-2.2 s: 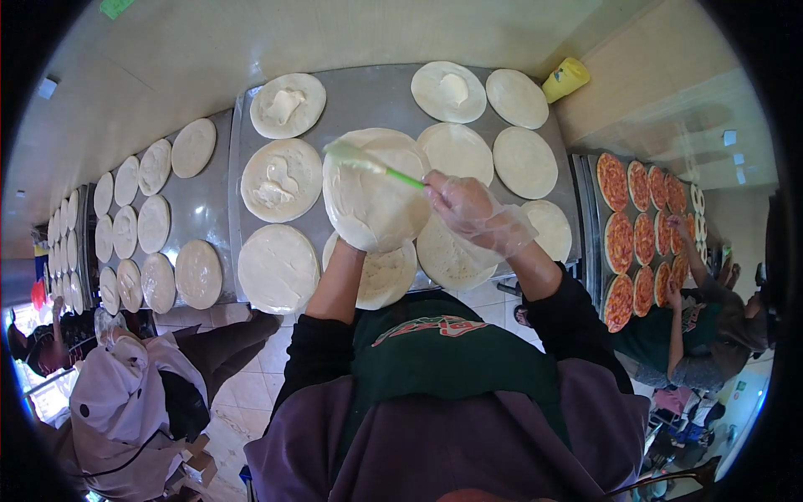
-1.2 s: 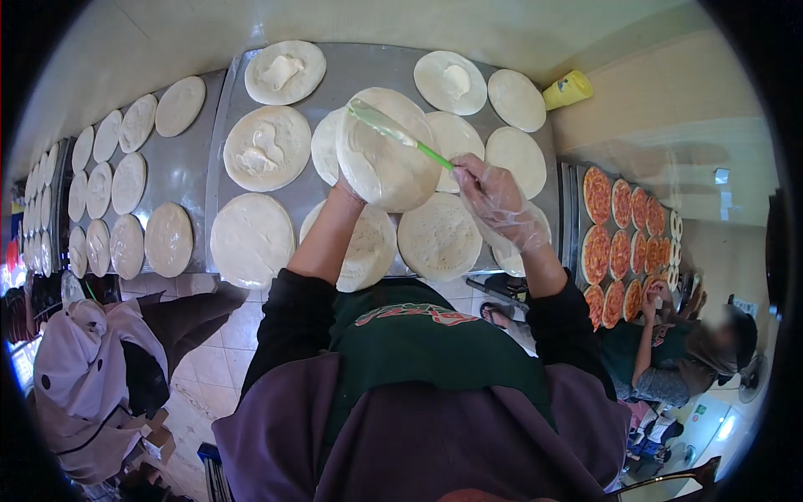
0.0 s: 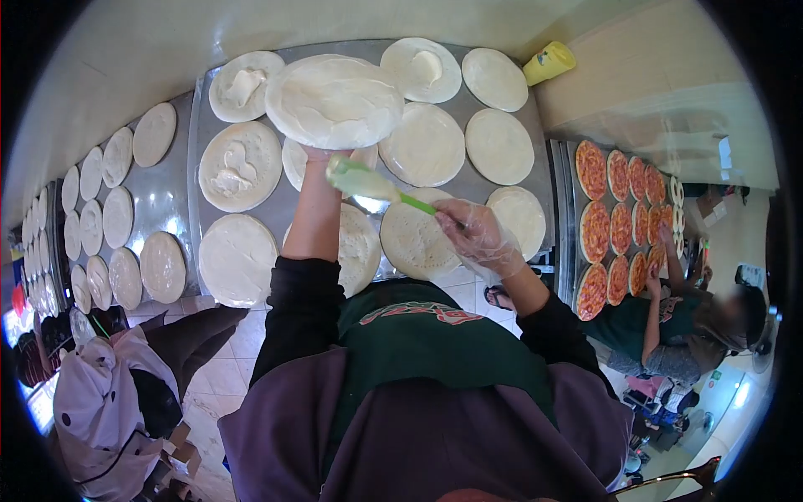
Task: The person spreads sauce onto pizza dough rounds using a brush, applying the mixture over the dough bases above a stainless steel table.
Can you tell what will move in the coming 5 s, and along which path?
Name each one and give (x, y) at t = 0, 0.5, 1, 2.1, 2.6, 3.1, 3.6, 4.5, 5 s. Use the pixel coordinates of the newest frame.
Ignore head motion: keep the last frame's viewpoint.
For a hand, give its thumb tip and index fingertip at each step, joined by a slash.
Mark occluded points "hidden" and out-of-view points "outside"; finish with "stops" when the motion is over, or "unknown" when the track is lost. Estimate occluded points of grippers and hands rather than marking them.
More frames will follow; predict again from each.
green spatula: (389, 192) (400, 188) (453, 180) (505, 170) (538, 163) (544, 110) (455, 152) (388, 205) (385, 196)
pizza dough round: (334, 102) (341, 94) (335, 70) (313, 66) stops
pizza dough round: (422, 70) (422, 70) (422, 70) (424, 69) (446, 53) (426, 88) (398, 113) (365, 118) (371, 115)
left hand: (303, 100)/(331, 80) (301, 96)/(329, 74) (301, 73)/(315, 55) (399, 67)/(401, 74) (442, 48)/(441, 43) (380, 83)/(400, 67) (347, 102)/(386, 82) (329, 124)/(361, 96) (330, 125)/(364, 99)
right hand: (441, 215)/(438, 206) (442, 217)/(438, 209) (477, 218)/(472, 215) (518, 210)/(503, 210) (543, 210)/(534, 202) (566, 164)/(568, 155) (497, 201)/(493, 188) (441, 256)/(436, 243) (431, 249)/(427, 235)

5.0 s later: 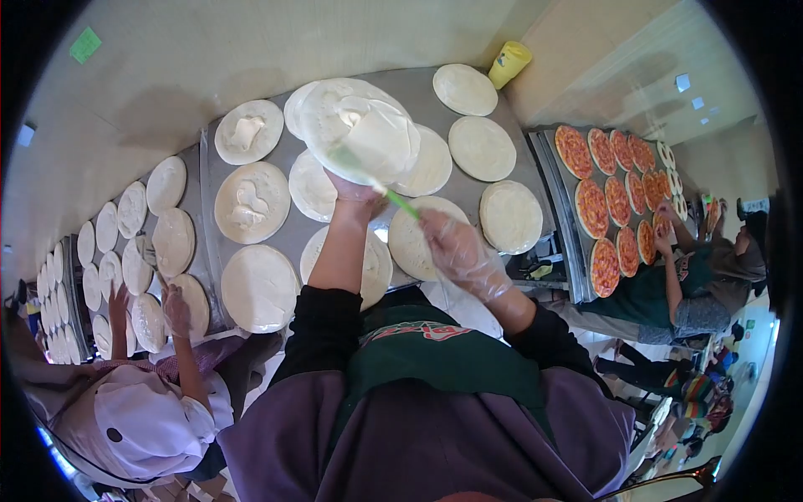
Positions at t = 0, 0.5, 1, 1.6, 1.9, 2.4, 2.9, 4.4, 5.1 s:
green spatula: (380, 188) (391, 152) (384, 149) (423, 134) (372, 206) (384, 200) (396, 191) (412, 139) (395, 142)
pizza dough round: (359, 132) (365, 130) (370, 134) (349, 136) (341, 132) (325, 130) (321, 130) (340, 147) (345, 166)
left hand: (327, 142)/(350, 119) (324, 140)/(354, 114) (320, 142)/(349, 119) (303, 145)/(330, 117) (304, 137)/(330, 111) (286, 136)/(318, 102) (279, 139)/(313, 106) (304, 150)/(334, 127) (305, 165)/(330, 141)
right hand: (429, 227)/(422, 215) (432, 196)/(431, 187) (423, 199)/(419, 182) (455, 180)/(453, 175) (424, 238)/(419, 226) (432, 237)/(428, 225) (440, 230)/(436, 217) (439, 188)/(433, 183) (424, 193)/(420, 185)

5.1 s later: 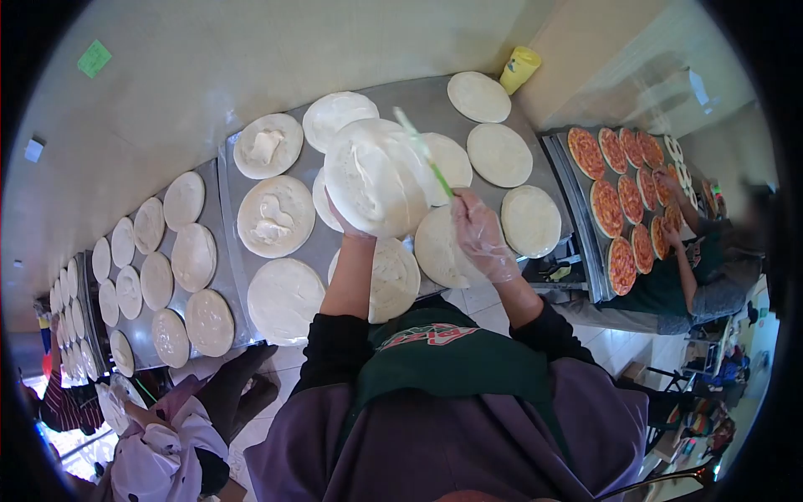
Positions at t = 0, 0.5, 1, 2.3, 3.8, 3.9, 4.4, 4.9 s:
green spatula: (427, 154) (388, 184) (409, 164) (419, 193) (388, 192) (387, 180) (432, 169) (392, 229)
pizza dough round: (378, 178) (393, 181) (391, 183) (383, 179) (394, 188) (396, 186) (387, 178) (389, 179)
left hand: (335, 178)/(358, 154) (353, 172)/(375, 153) (347, 175)/(373, 157) (338, 177)/(361, 154) (345, 164)/(382, 155) (349, 162)/(384, 155) (344, 167)/(369, 150) (344, 166)/(370, 149)
right hand: (457, 203)/(453, 195) (426, 223)/(421, 214) (445, 204)/(439, 195) (450, 226)/(446, 219) (440, 219)/(435, 206) (441, 210)/(437, 198) (462, 207)/(461, 200) (442, 245)/(437, 238)

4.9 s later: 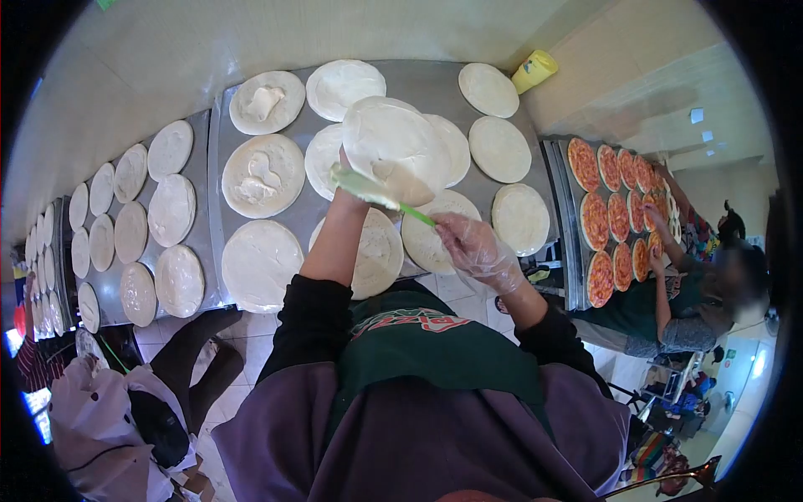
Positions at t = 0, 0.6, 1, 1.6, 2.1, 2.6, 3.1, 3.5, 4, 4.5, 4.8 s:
green spatula: (391, 202) (439, 170) (411, 192) (406, 219) (418, 207) (422, 204) (431, 202) (422, 194) (420, 162) (434, 161) (416, 192)
pizza dough round: (394, 151) (381, 143) (389, 139) (393, 133) (390, 127) (385, 125) (387, 128) (400, 129) (395, 127) (350, 98) (336, 101)
left hand: (350, 129)/(379, 117) (339, 126)/(374, 111) (347, 122)/(382, 110) (344, 113)/(384, 100) (339, 105)/(373, 92) (331, 101)/(371, 86) (335, 98)/(381, 86) (352, 101)/(387, 96) (331, 96)/(376, 81) (280, 100)/(324, 67) (275, 109)/(314, 76)
right hand: (441, 226)/(436, 218) (471, 209)/(467, 199) (453, 223)/(450, 216) (459, 235)/(456, 225) (474, 216)/(465, 208) (478, 209)/(471, 200) (487, 199)/(479, 190) (489, 188)/(487, 179) (479, 178)/(477, 170) (478, 193)/(473, 183) (459, 217)/(456, 208)

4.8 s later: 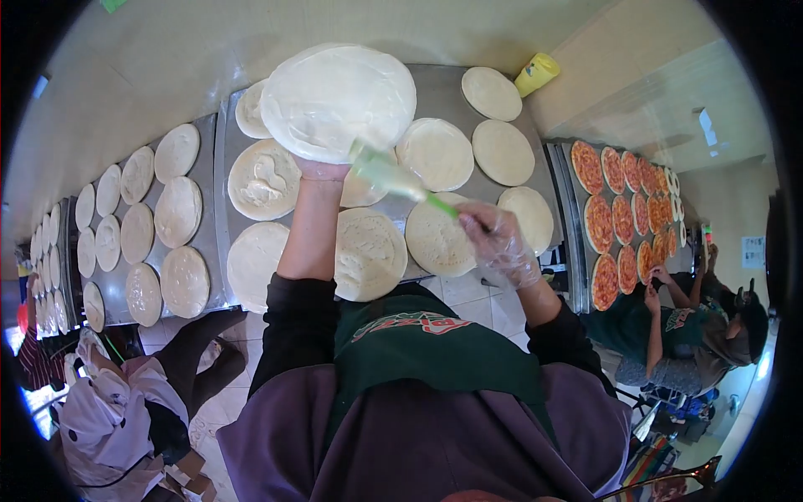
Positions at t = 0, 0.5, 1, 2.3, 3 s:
green spatula: (418, 193) (421, 192) (416, 209) (404, 145) (500, 142)
pizza dough round: (339, 104) (336, 107) (334, 119) (398, 162) (417, 108)
left hand: (280, 112)/(317, 80) (280, 122)/(314, 89) (285, 138)/(318, 103) (357, 152)/(385, 140) (388, 94)/(408, 83)
right hand: (460, 217)/(457, 208) (459, 225)/(455, 215) (450, 239)/(444, 232) (453, 178)/(450, 173) (519, 187)/(512, 184)

